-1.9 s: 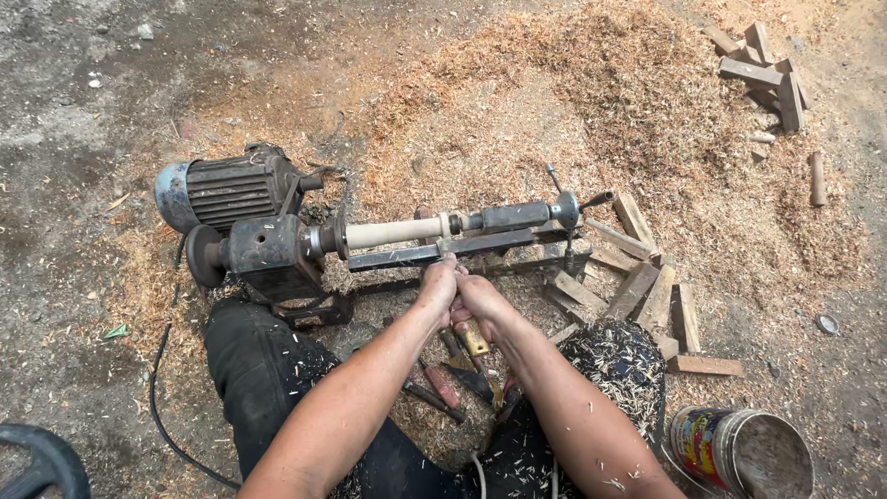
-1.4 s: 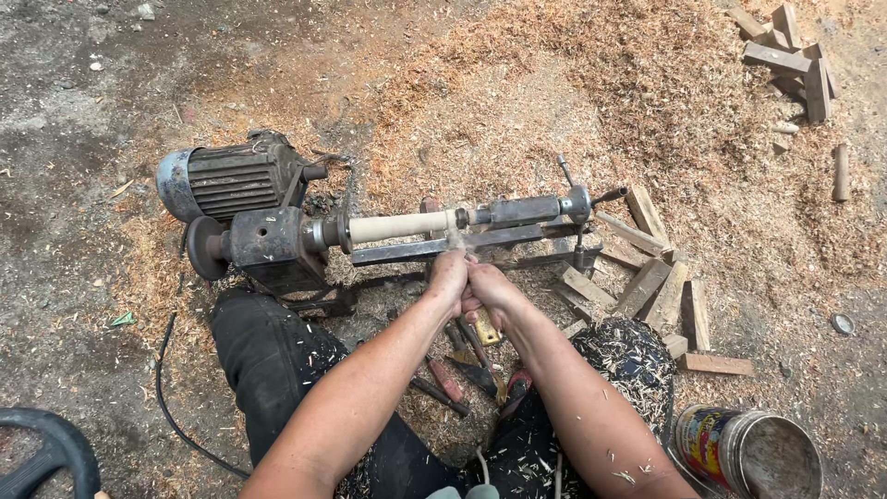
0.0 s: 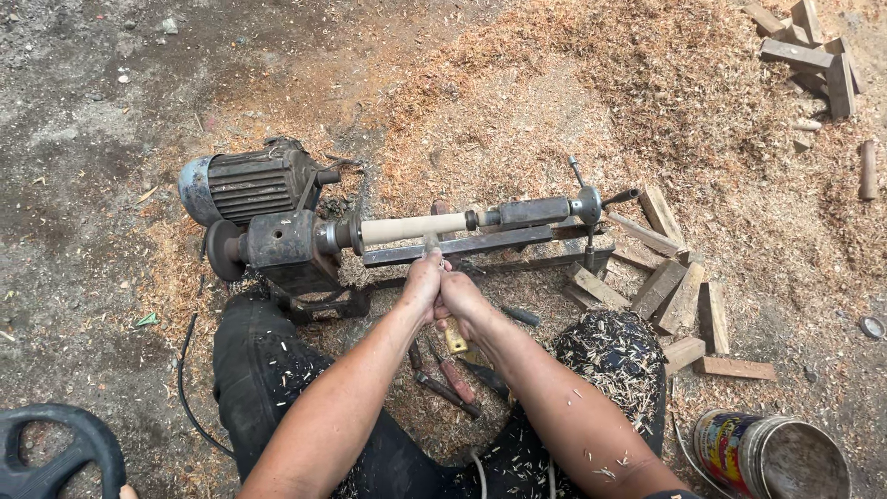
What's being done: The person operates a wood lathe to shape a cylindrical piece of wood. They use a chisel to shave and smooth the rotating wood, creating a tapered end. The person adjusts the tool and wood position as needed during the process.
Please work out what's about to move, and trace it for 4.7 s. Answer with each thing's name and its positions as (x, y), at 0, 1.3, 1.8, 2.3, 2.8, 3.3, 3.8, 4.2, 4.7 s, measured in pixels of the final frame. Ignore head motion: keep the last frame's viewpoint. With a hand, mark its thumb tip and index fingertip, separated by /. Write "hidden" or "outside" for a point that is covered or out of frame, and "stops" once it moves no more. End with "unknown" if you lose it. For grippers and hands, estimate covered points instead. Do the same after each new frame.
flat chisel with yellow handle: (443, 299) (476, 294) (490, 292) (481, 292) (443, 299) (433, 302) (423, 302) (415, 305) (403, 308)
left hand: (432, 249)/(447, 268) (462, 245)/(475, 263) (471, 246)/(490, 264) (461, 244)/(476, 263) (433, 246)/(449, 267) (424, 251)/(441, 272) (413, 253)/(430, 271) (406, 254)/(423, 273) (395, 255)/(410, 276)
right hand: (439, 271)/(428, 289) (470, 261)/(461, 283) (484, 260)/(476, 282) (469, 264)/(465, 280) (436, 267)/(424, 282) (429, 273)/(413, 287) (419, 276)/(404, 290) (413, 276)/(397, 294) (398, 278)/(386, 295)

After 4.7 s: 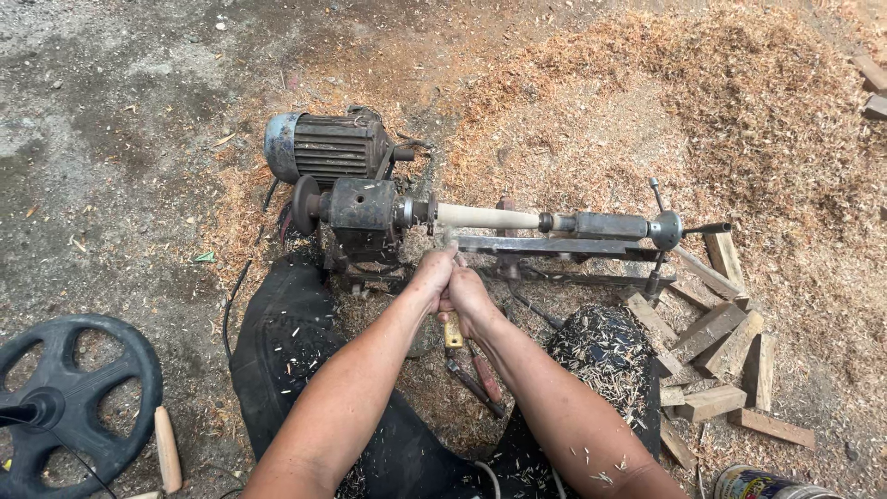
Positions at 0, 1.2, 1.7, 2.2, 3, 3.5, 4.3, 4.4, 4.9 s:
flat chisel with yellow handle: (450, 295) (430, 294) (435, 297) (431, 293) (440, 295) (437, 295) (458, 297) (463, 297) (496, 302)
left hand: (451, 242)/(461, 265) (439, 239)/(449, 260) (443, 245)/(456, 268) (443, 244)/(451, 263) (447, 246)/(456, 261) (445, 243)/(453, 263) (465, 244)/(472, 271) (469, 245)/(478, 266) (497, 247)/(509, 270)
right hand: (452, 265)/(437, 279) (435, 269)/(421, 275) (440, 267)/(424, 275) (434, 265)/(418, 275) (440, 272)/(425, 278) (438, 269)/(422, 276) (458, 272)/(443, 284) (467, 270)/(452, 280) (498, 273)/(484, 285)

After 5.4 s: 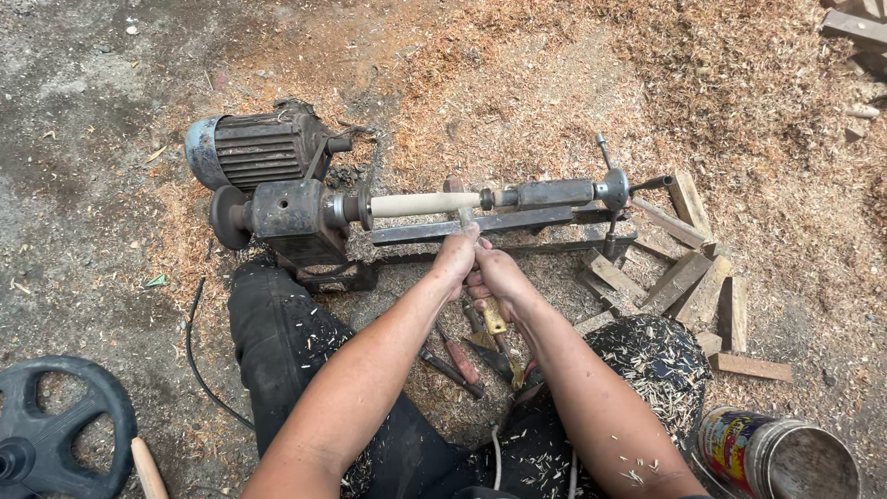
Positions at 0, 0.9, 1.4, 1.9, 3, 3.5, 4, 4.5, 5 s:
flat chisel with yellow handle: (481, 280) (492, 276) (460, 279) (424, 281) (388, 283) (415, 278) (445, 278) (437, 266) (440, 271)
bent metal locking lever with dark grip: (484, 290) (484, 290) (484, 290) (484, 290) (484, 290) (484, 290) (488, 286) (489, 270) (502, 282)
left hand: (473, 222)/(488, 245) (477, 223)/(494, 242) (449, 226)/(463, 245) (420, 230)/(432, 247) (394, 231)/(406, 250) (425, 245)/(430, 254) (479, 262)/(464, 265) (470, 250)/(454, 267) (473, 263)/(448, 264)
right hand: (473, 243)/(472, 266) (476, 241)/(476, 259) (451, 246)/(445, 266) (418, 250)/(410, 269) (384, 256)/(368, 268) (425, 294)/(424, 291) (473, 273)/(481, 273) (466, 271)/(492, 277) (471, 274)/(489, 283)

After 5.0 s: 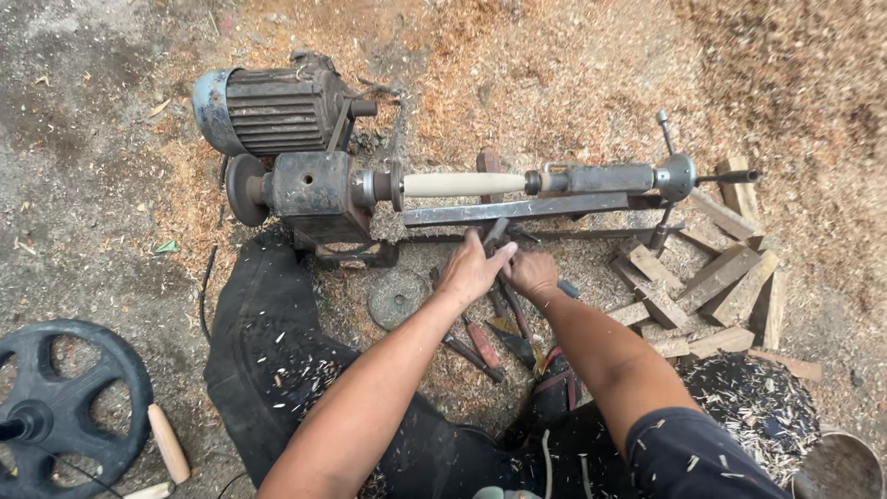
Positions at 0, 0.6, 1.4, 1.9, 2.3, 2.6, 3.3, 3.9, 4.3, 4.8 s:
flat chisel with yellow handle: (471, 254) (472, 255) (472, 279) (438, 282) (421, 278) (412, 275) (428, 277) (482, 279) (511, 278) (534, 269)
left hand: (509, 248)/(479, 245) (510, 240)/(502, 243) (466, 226)/(484, 245) (431, 217)/(450, 241) (423, 211)/(437, 235) (420, 212)/(430, 237) (435, 211)/(445, 235) (475, 214)/(487, 240) (502, 214)/(515, 241) (524, 204)/(539, 231)
right hand: (500, 254)/(518, 262) (499, 257)/(522, 267) (498, 249)/(505, 257) (436, 243)/(429, 268) (423, 235)/(411, 259) (419, 234)/(405, 256) (435, 239)/(416, 257) (486, 245)/(470, 260) (515, 241)/(498, 261) (538, 230)/(537, 258)

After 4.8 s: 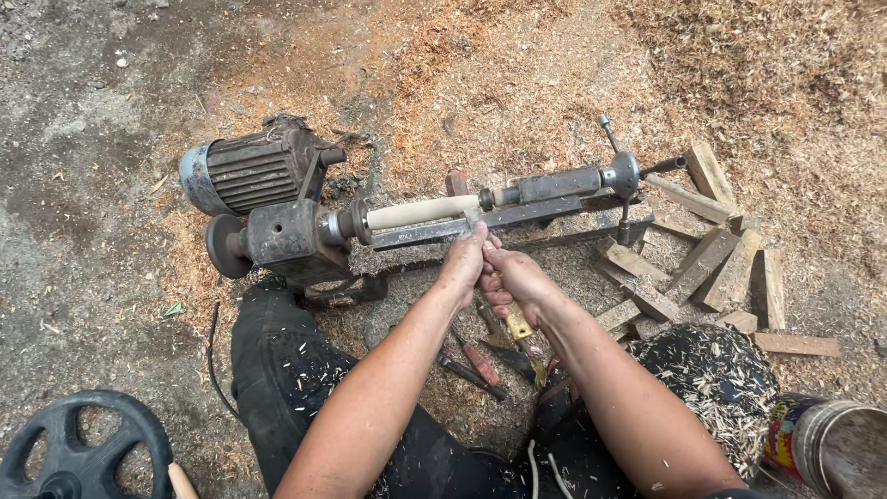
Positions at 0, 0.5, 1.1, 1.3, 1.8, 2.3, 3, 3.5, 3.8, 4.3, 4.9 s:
flat chisel with yellow handle: (498, 281) (519, 272) (486, 286) (471, 288) (428, 300) (378, 308) (356, 305) (371, 297) (404, 289) (454, 287) (488, 272)
left hand: (483, 223)/(501, 246) (489, 219)/(509, 237) (477, 224)/(494, 245) (472, 223)/(489, 248) (439, 231)/(457, 251) (402, 234)/(420, 256) (384, 236)/(395, 258) (390, 229)/(402, 250) (414, 226)/(429, 250) (458, 221)/(474, 243) (485, 216)/(503, 237)
right hand: (491, 245)/(493, 270) (497, 242)/(505, 261) (479, 247)/(485, 268) (474, 252)/(473, 269) (442, 256)/(440, 277) (398, 267)/(399, 284) (379, 264)/(373, 281) (390, 259)/(381, 274) (416, 251)/(409, 270) (455, 246)/(455, 269) (483, 238)/(489, 260)

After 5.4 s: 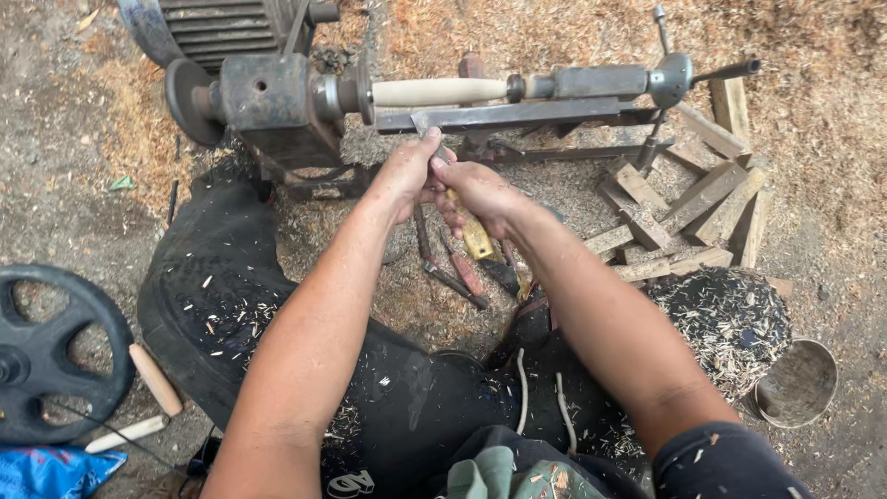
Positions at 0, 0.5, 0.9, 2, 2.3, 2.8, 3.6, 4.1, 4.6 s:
flat chisel with yellow handle: (452, 191) (392, 268) (485, 235) stops
narrow chisel with dark brown handle: hidden (485, 230) (484, 230) (510, 151) (519, 148) (516, 155) stops
left hand: (432, 132)/(451, 163) (422, 241)/(413, 258) (396, 252)/(391, 261) (507, 130)/(520, 142) (500, 120)/(526, 135) stops
right hand: (436, 159)/(440, 190) (473, 231)/(487, 216) (470, 232)/(479, 227) (512, 136)/(508, 151) (521, 121)/(507, 140) stops

